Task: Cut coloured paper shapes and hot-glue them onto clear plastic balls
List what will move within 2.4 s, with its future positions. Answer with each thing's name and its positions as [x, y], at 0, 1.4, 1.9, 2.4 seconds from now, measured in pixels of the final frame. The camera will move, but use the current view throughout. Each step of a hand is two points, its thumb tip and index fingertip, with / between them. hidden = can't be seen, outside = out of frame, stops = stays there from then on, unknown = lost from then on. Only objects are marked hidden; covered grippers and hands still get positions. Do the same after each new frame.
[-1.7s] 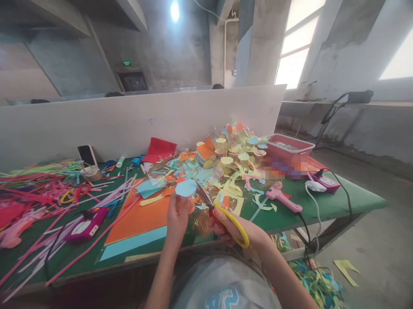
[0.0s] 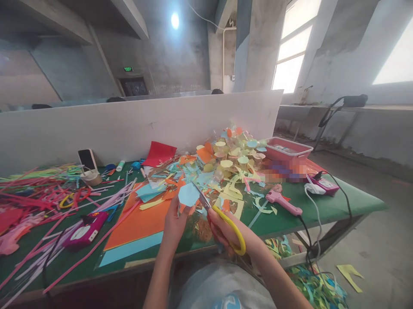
clear plastic ball with blue paper: [188, 198] [186, 202] [177, 201] [182, 199]
left hand: [190, 202]/[184, 192] [191, 205]/[185, 196] [169, 198]/[182, 198] [181, 200]/[180, 194]

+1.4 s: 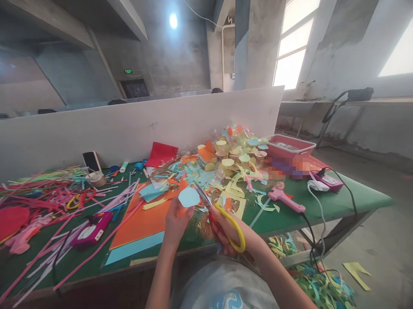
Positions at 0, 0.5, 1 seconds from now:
clear plastic ball with blue paper: [188, 201] [179, 200] [183, 198]
left hand: [193, 204]/[187, 196] [171, 198]/[184, 198] [183, 199]/[182, 194]

